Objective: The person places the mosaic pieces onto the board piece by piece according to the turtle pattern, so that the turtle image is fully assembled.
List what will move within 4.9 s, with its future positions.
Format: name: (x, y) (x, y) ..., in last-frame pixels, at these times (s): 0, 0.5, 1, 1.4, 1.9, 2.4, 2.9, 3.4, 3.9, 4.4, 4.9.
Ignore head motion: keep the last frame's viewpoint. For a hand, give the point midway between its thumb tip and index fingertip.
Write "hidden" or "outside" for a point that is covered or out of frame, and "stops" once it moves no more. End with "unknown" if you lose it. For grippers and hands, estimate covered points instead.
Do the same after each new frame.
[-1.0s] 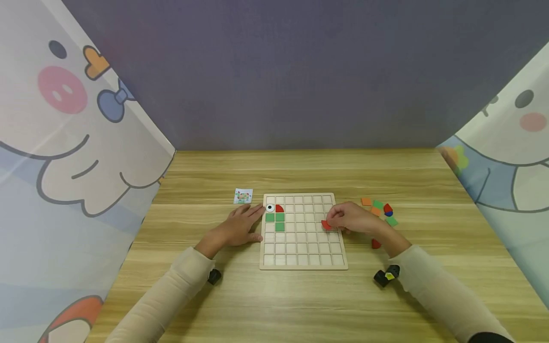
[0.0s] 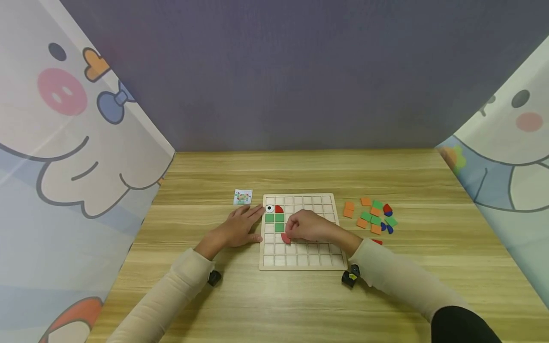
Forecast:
right hand: (287, 240) (281, 239) (283, 238) (290, 231) (312, 219) (334, 214) (360, 216) (367, 217) (369, 218) (372, 211) (392, 202)

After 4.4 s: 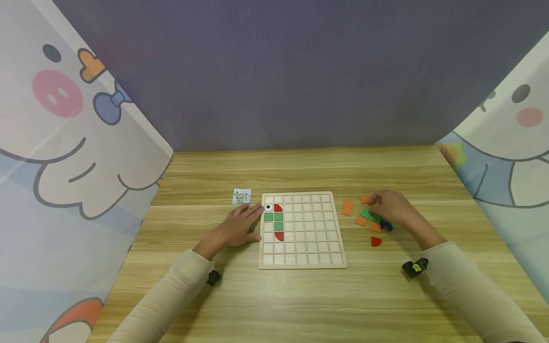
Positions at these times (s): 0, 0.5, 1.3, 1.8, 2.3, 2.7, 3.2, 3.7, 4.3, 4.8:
red quarter-circle tile: (386, 206) (386, 206) (383, 203) (380, 197) (365, 194) (357, 194) (344, 194) (325, 195) (303, 207) (293, 215)
right hand: (371, 210) (391, 200) (389, 207) (382, 199) (365, 199) (355, 194) (343, 197) (323, 198) (303, 207) (293, 213)

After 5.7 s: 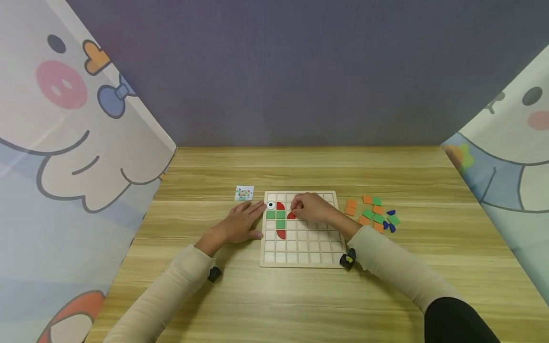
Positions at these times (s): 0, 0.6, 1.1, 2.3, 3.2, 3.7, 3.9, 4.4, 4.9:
orange square tile: (351, 204) (351, 204) hidden (353, 204) (330, 204) (308, 213) (300, 218) (293, 222) (291, 224)
right hand: (292, 215) (302, 210) (325, 201) (356, 207) (333, 203) (310, 213) (302, 217) (293, 223) (293, 222)

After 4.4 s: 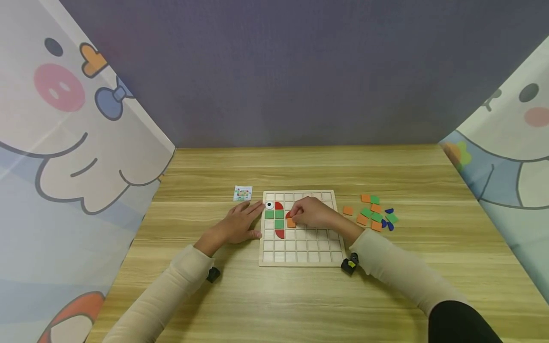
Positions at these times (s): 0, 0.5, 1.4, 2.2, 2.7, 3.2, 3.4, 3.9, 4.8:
orange square tile: (348, 211) (348, 211) hidden (347, 210) (348, 211) (348, 210) (346, 209) (337, 208) (318, 214)
right hand: (291, 222) (291, 222) (325, 211) (349, 211) (351, 215) (351, 213) (350, 211) (340, 208) (321, 215)

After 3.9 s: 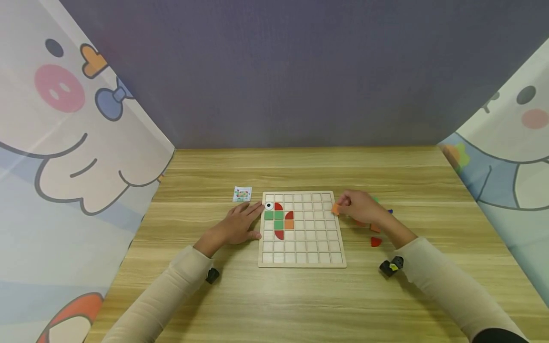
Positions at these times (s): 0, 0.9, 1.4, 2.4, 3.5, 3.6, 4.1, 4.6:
orange square tile: (336, 209) (317, 215) (304, 224) (288, 235) stops
right hand: (339, 209) (321, 215) (306, 225) (290, 236) (321, 212) (325, 209) (349, 199) (368, 196)

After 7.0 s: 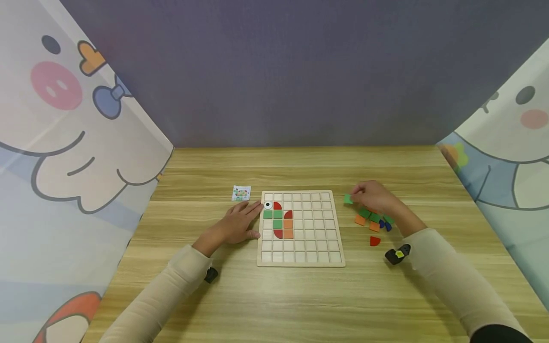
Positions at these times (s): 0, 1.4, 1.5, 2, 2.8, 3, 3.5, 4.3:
green square tile: (348, 199) (309, 212) (307, 212) (299, 214) stops
right hand: (352, 199) (310, 210) (309, 211) (302, 212) (313, 209) (319, 208) (338, 206) (370, 201)

